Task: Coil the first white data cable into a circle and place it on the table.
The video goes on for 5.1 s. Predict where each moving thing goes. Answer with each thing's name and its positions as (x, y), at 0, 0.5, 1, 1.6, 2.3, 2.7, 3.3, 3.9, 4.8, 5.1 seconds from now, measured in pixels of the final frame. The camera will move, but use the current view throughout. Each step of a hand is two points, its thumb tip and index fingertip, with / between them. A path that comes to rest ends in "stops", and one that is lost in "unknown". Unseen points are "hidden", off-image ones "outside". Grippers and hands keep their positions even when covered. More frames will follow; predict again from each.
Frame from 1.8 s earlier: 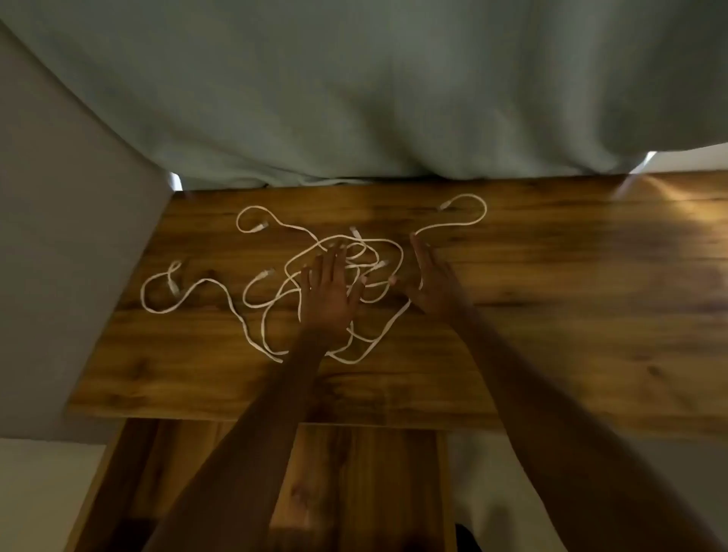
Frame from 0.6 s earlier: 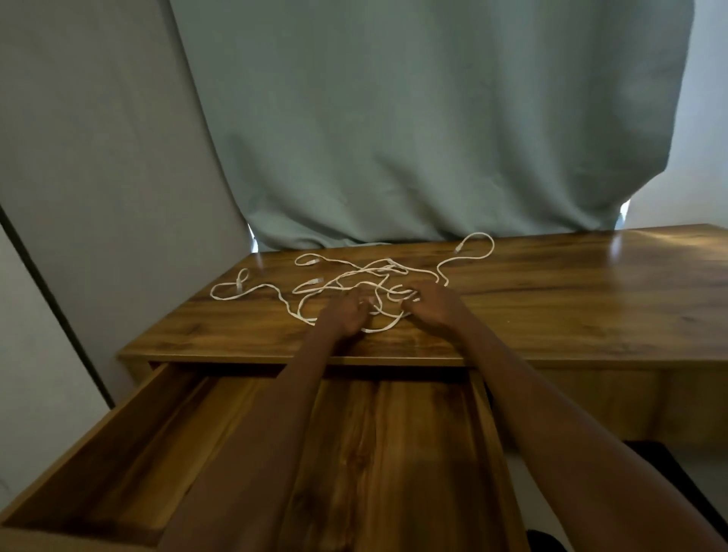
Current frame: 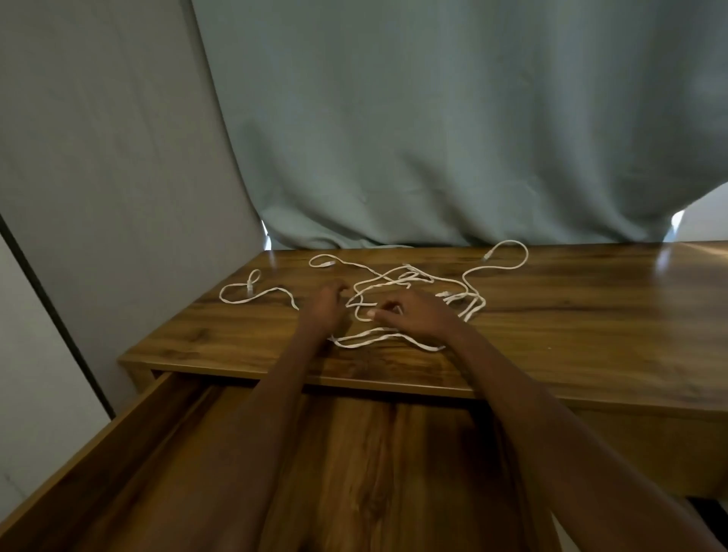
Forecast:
white data cable: (381, 291) (379, 294) (385, 269) (430, 222) (410, 259) (426, 248) (428, 221) (381, 258) (401, 214) (375, 225)
left hand: (342, 298)/(348, 290) (333, 310)/(338, 311) (347, 260)/(345, 266) (403, 221)/(393, 247) (353, 213)/(365, 219) (400, 206)/(413, 253) (406, 208)/(410, 230) (336, 197)/(363, 216) (376, 189)/(395, 224) (329, 193)/(362, 204)
right hand: (372, 314)/(378, 318) (405, 306)/(402, 310) (407, 283)/(405, 267) (462, 230)/(455, 227) (427, 272)/(423, 264) (442, 241)/(443, 240) (444, 241)/(440, 251) (421, 257)/(417, 269) (430, 243)/(421, 242) (415, 264)/(412, 272)

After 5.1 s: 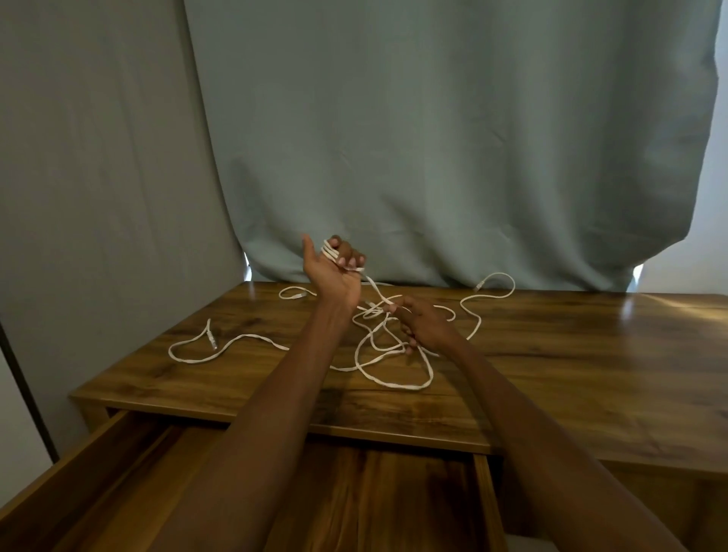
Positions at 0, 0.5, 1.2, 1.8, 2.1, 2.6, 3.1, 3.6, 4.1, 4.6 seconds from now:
white data cable: (353, 266) (359, 274) (375, 261) (329, 258) (346, 265) (366, 273) (332, 239) (314, 253) (359, 273) (356, 261)
left hand: (309, 233)/(340, 246) (372, 253)/(371, 298) (341, 230)/(366, 265) (326, 238)/(347, 247) (364, 241)/(372, 280) (365, 233)/(371, 282) (297, 214)/(336, 226) (334, 231)/(339, 270) (378, 276)/(362, 293) (354, 241)/(356, 252)
right hand: (391, 306)/(388, 314) (399, 287)/(400, 287) (414, 282)/(409, 264) (380, 299)/(377, 307) (386, 282)/(385, 282) (412, 264)/(405, 252) (373, 280)/(369, 270) (361, 283)/(360, 285) (387, 283)/(386, 288) (409, 282)/(406, 285)

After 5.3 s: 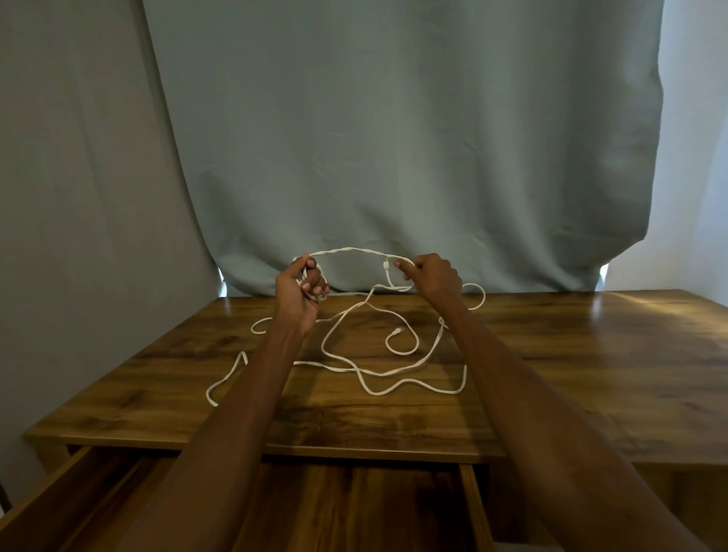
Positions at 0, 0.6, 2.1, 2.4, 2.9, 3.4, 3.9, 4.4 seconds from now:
white data cable: (316, 271) (330, 287) (304, 265) (316, 269) (349, 314) (348, 305) (352, 304) (362, 299)
left hand: (308, 260)/(315, 269) (331, 275)/(339, 286) (295, 242)/(306, 250) (331, 260)/(334, 280) (365, 285)/(352, 327) (350, 283)/(335, 302) (348, 282)/(341, 303) (359, 275)/(367, 296)
right hand: (399, 259)/(409, 278) (405, 275)/(401, 284) (354, 310)/(352, 307) (346, 301)/(341, 297) (386, 281)/(379, 273) (377, 281)/(359, 269) (353, 292)/(350, 272) (364, 282)/(360, 268)

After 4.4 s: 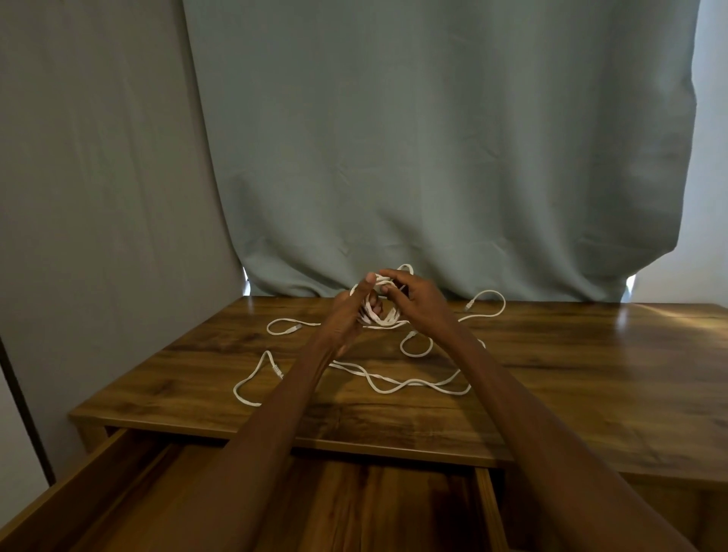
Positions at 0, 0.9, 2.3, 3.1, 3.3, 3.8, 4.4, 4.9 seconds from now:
white data cable: (382, 302) (374, 307) (387, 318) (399, 315) (394, 314) (398, 310) (400, 326) (407, 318)
left hand: (381, 278)/(387, 298) (358, 268)/(381, 288) (378, 301)/(386, 292) (384, 299)/(393, 290) (380, 298)/(389, 289) (390, 297)/(395, 287) (386, 311)/(392, 311) (396, 299)/(405, 295)
right hand: (385, 285)/(381, 271) (376, 293)/(368, 288) (438, 303)/(430, 294) (409, 298)/(397, 299) (400, 307)/(392, 300) (406, 304)/(410, 286) (451, 273)/(446, 280) (445, 286)/(437, 285)

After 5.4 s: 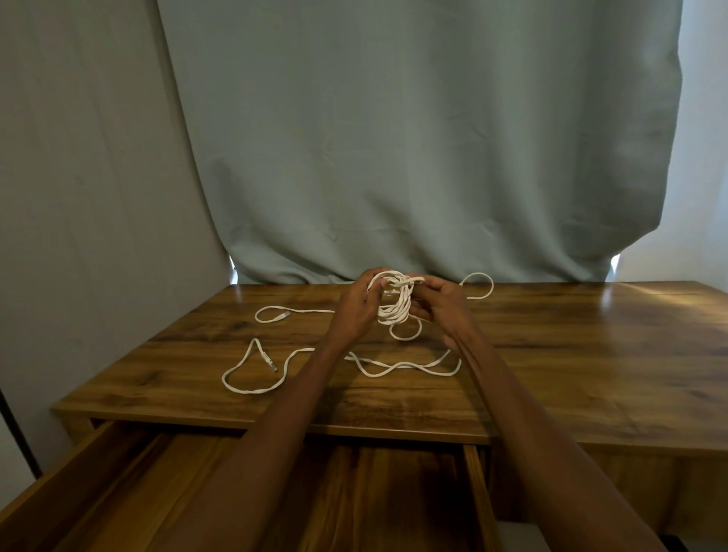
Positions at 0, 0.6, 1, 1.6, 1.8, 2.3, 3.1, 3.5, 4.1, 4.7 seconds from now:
white data cable: (394, 297) (376, 293) (383, 293) (388, 284) (391, 284) (395, 285) (397, 287) (397, 289) (397, 292) (401, 286)
left hand: (382, 280)/(389, 276) (365, 276)/(371, 271) (369, 278)/(379, 273) (371, 270)/(382, 263) (373, 269)/(383, 262) (379, 273)/(386, 266) (378, 274)/(386, 269) (379, 274)/(387, 266) (383, 274)/(391, 266) (387, 272)/(393, 262)
right hand: (410, 288)/(405, 282) (389, 295)/(385, 281) (405, 286)/(396, 282) (395, 290)/(386, 273) (384, 293)/(394, 266) (384, 289)/(415, 253) (410, 287)/(414, 290) (441, 273)/(427, 278) (429, 276)/(432, 280) (407, 284)/(401, 282)

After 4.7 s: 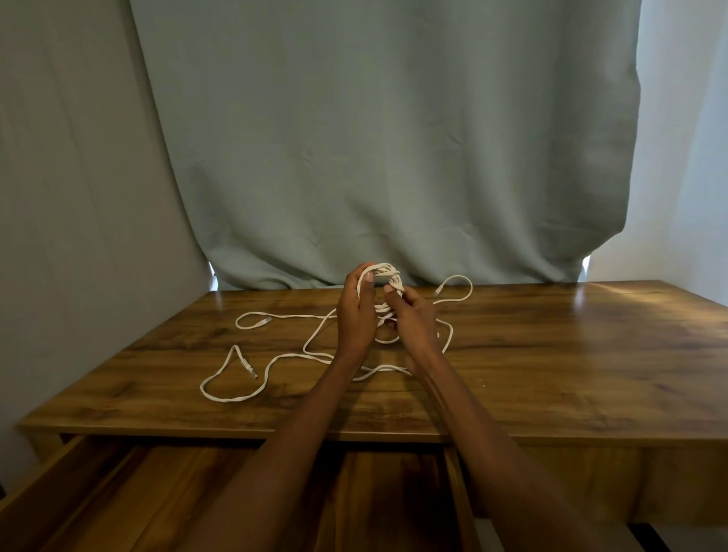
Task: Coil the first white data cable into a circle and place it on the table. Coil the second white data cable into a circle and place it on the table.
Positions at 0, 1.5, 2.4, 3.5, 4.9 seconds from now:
white data cable: (381, 289) (470, 335) (542, 361) stops
white data cable: (373, 370) (373, 370) (373, 370) (395, 368) (363, 286)
left hand: (367, 276)/(373, 266) (459, 323)/(463, 333) (514, 352)/(519, 361) (394, 339)/(399, 338) (342, 305)/(334, 315)
right hand: (386, 288)/(381, 286) (489, 335)/(478, 326) (549, 342)/(557, 324) (441, 338)/(446, 326) (402, 306)/(396, 277)

